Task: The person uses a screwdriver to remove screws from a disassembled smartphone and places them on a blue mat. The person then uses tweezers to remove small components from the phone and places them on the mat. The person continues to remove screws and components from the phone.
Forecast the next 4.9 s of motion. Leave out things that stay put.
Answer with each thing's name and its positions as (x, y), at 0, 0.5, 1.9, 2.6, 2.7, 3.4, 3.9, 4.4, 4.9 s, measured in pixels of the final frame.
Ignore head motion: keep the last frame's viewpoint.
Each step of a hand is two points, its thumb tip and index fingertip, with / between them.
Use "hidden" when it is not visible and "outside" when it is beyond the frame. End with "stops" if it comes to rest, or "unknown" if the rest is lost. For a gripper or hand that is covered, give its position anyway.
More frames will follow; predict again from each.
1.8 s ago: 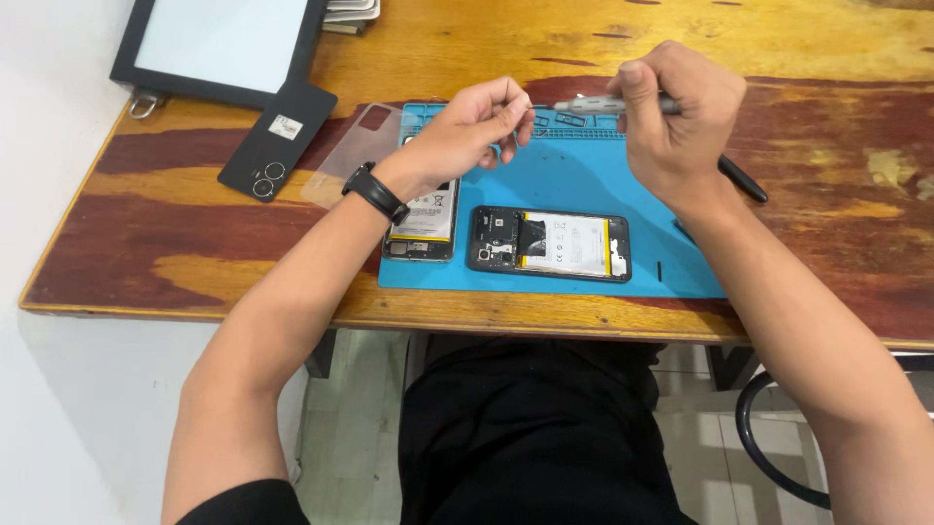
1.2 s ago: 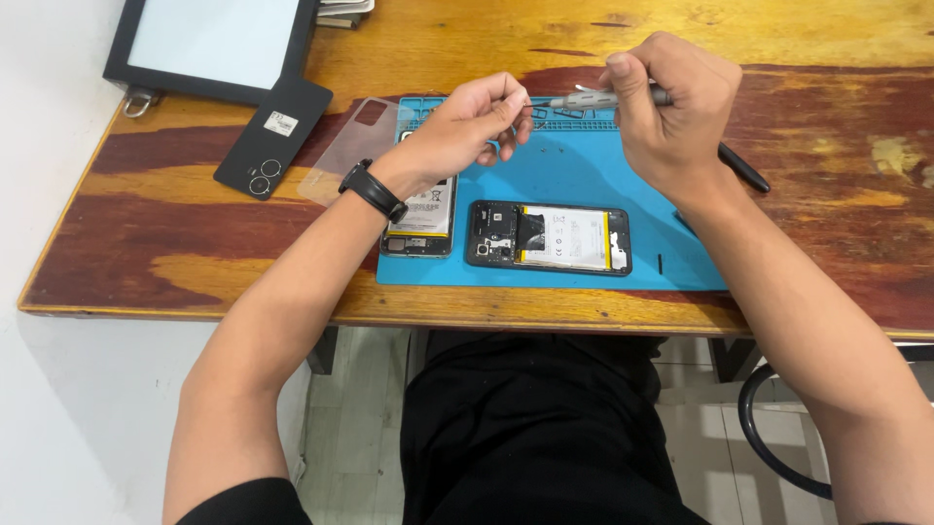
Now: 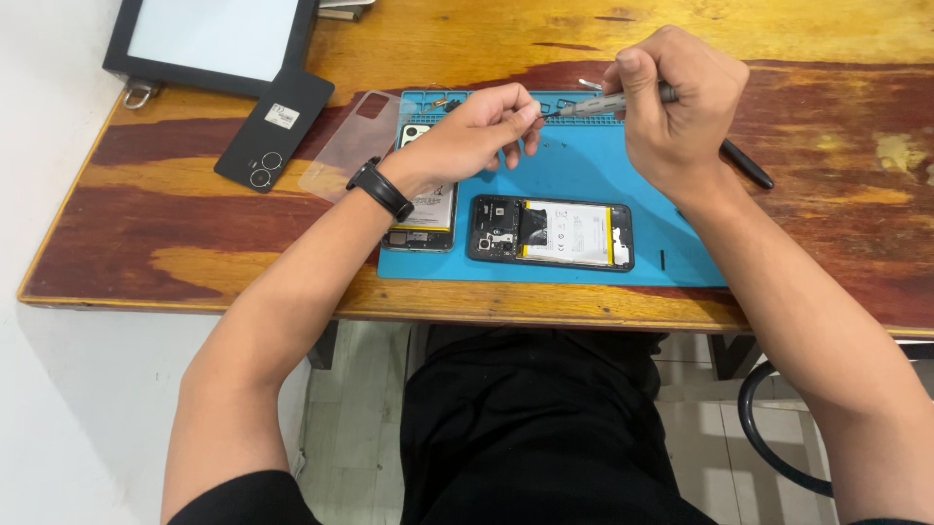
gray precision screwdriver: (610, 104) (608, 104) (523, 214) (489, 232) (486, 235) hidden hidden hidden hidden
left hand: (533, 110)/(534, 132) (535, 112)/(535, 133) (463, 279)/(487, 260) (466, 267)/(487, 249) (465, 248)/(483, 235) (510, 128)/(524, 115) (547, 144)/(537, 134) (528, 113)/(506, 116) (520, 98)/(504, 100)
right hand: (626, 43)/(619, 79) (619, 45)/(616, 81) (497, 170)/(511, 183) (464, 217)/(481, 207) (460, 219)/(474, 215) (432, 171)/(425, 209) (417, 220)/(449, 206) (412, 230)/(465, 200) (422, 225)/(475, 223)

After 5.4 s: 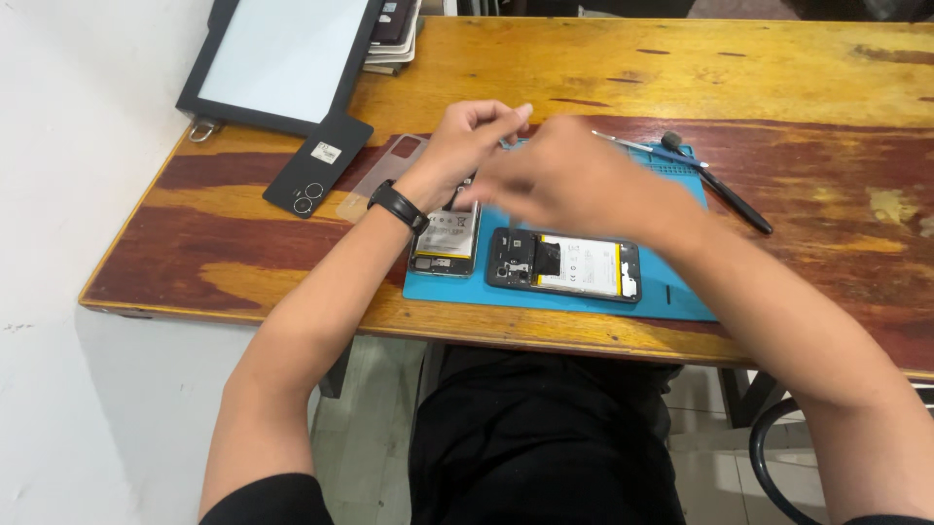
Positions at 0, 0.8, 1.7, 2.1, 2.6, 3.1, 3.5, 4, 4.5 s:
gray precision screwdriver: hidden (556, 101) (560, 101) (570, 95) (506, 218) (502, 238) hidden hidden hidden
left hand: (527, 114)/(523, 136) (523, 97)/(522, 123) (531, 98)/(530, 125) (539, 100)/(533, 129) (483, 254)/(490, 255) (478, 275)/(490, 267) (466, 186)/(472, 190) (495, 171)/(502, 154) (517, 183)/(526, 165)
right hand: (476, 207)/(494, 198) (541, 64)/(565, 72) (543, 65)/(571, 74) (553, 43)/(578, 67) (458, 171)/(473, 182) (451, 200)/(459, 205) (438, 231)/(468, 236) (427, 219)/(460, 215) (436, 212)/(457, 209)

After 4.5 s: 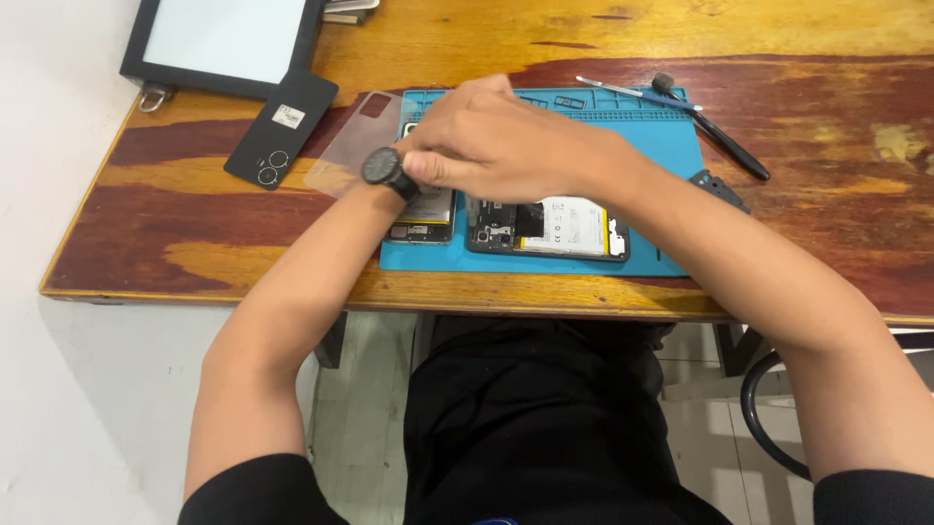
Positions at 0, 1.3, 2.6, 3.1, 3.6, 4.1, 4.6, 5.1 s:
gray precision screwdriver: hidden hidden (573, 46) outside (555, 11) (550, 19) (500, 143) (525, 137)
left hand: (504, 139)/(514, 119) (521, 144)/(518, 122) (522, 119)/(509, 121) (493, 31)/(497, 67) (497, 34)/(501, 76) (508, 43)/(511, 80) (474, 199)/(481, 189) (467, 240)/(470, 216)
right hand: (410, 173)/(438, 170) (396, 190)/(417, 185) outside/(552, 0) outside outside outside (461, 108)/(479, 101) (480, 107)/(505, 103)

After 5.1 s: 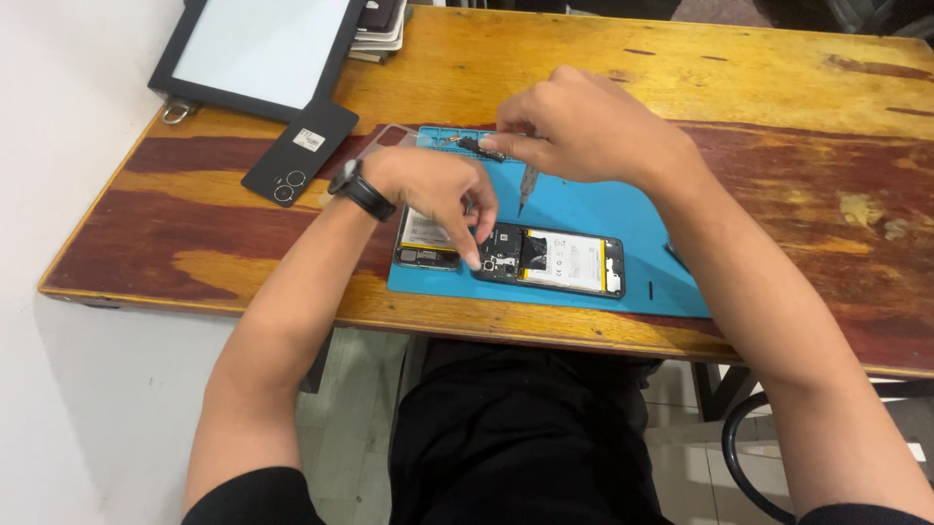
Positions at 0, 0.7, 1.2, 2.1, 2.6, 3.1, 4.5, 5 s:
gray precision screwdriver: (530, 176) (532, 173) (533, 173) (535, 175) (536, 174) (544, 163) (538, 170) (549, 157)
left hand: (469, 267)/(471, 245) (473, 262)/(475, 255) (465, 245)/(466, 238) (484, 260)/(480, 250) (485, 261)/(485, 256) (484, 244)/(482, 241) (476, 248)/(476, 246) (492, 183)/(482, 191)
right hand: (491, 147)/(512, 145) (493, 139)/(515, 142) (495, 140)/(516, 144) (493, 140)/(519, 144) (493, 141)/(518, 142) (505, 130)/(524, 127) (500, 142)/(522, 142) (508, 127)/(523, 121)

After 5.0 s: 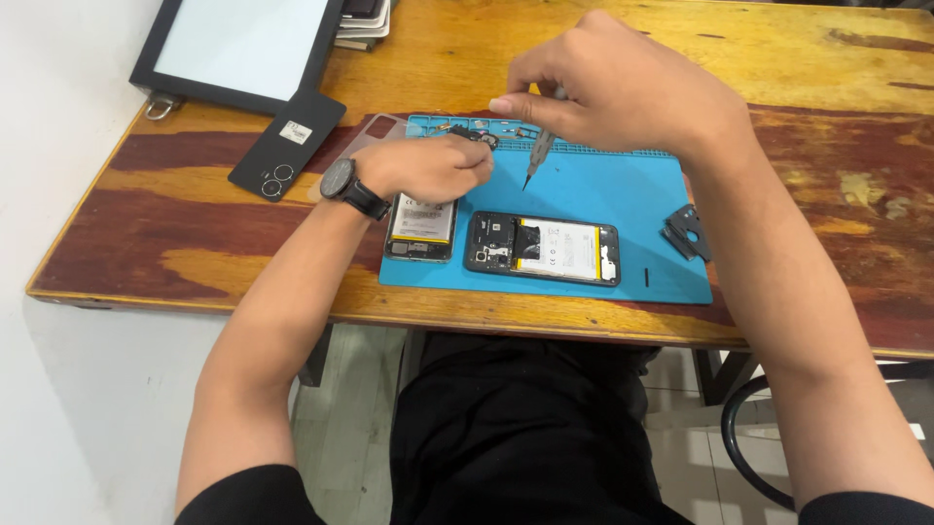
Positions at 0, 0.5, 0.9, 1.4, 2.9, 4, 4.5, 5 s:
gray precision screwdriver: (544, 141) (554, 130) (570, 112) (576, 108) (543, 69) (500, 146) (477, 208) (473, 216)
left hand: (488, 170)/(478, 179) (499, 161)/(489, 160) (553, 197)/(544, 180) (542, 145)/(527, 151) (501, 75)/(503, 112) (488, 146)/(477, 190) (470, 215)/(462, 231) (442, 235)/(459, 230)
right hand: (501, 111)/(517, 104) (515, 96)/(539, 92) (526, 73)/(544, 64) (539, 67)/(554, 61) (522, 29)/(557, 33) (468, 111)/(487, 106) (438, 177)/(428, 167) (423, 187)/(442, 191)

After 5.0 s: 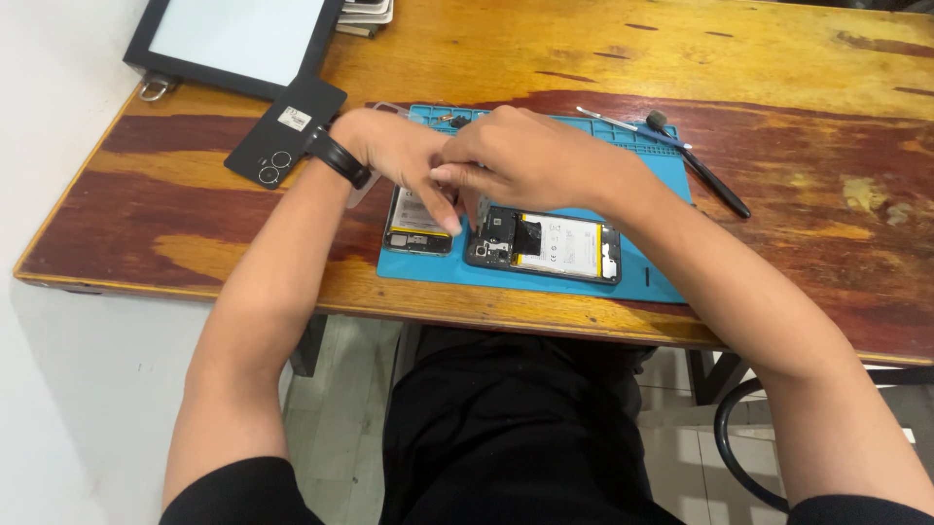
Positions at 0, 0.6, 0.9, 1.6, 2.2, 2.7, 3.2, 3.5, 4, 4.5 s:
gray precision screwdriver: (483, 209) hidden hidden hidden (537, 182) (636, 109) (633, 116) (632, 115) (635, 117) (637, 137)
left hand: (450, 227)/(465, 222) (512, 162)/(522, 141) (529, 169)/(537, 152) (546, 154)/(537, 154) (550, 111)/(550, 125) (555, 107)/(557, 134) (562, 114)/(559, 142) (564, 115)/(559, 145) (566, 116)/(563, 144) (582, 158)/(582, 168)
right hand: (435, 177)/(452, 182) (417, 194)/(441, 168) (419, 187)/(468, 175) (424, 192)/(461, 188) (524, 149)/(516, 160) (655, 59)/(634, 85) (645, 63)/(629, 93) (645, 64)/(630, 91) (647, 66)/(631, 92) (635, 75)/(629, 103)

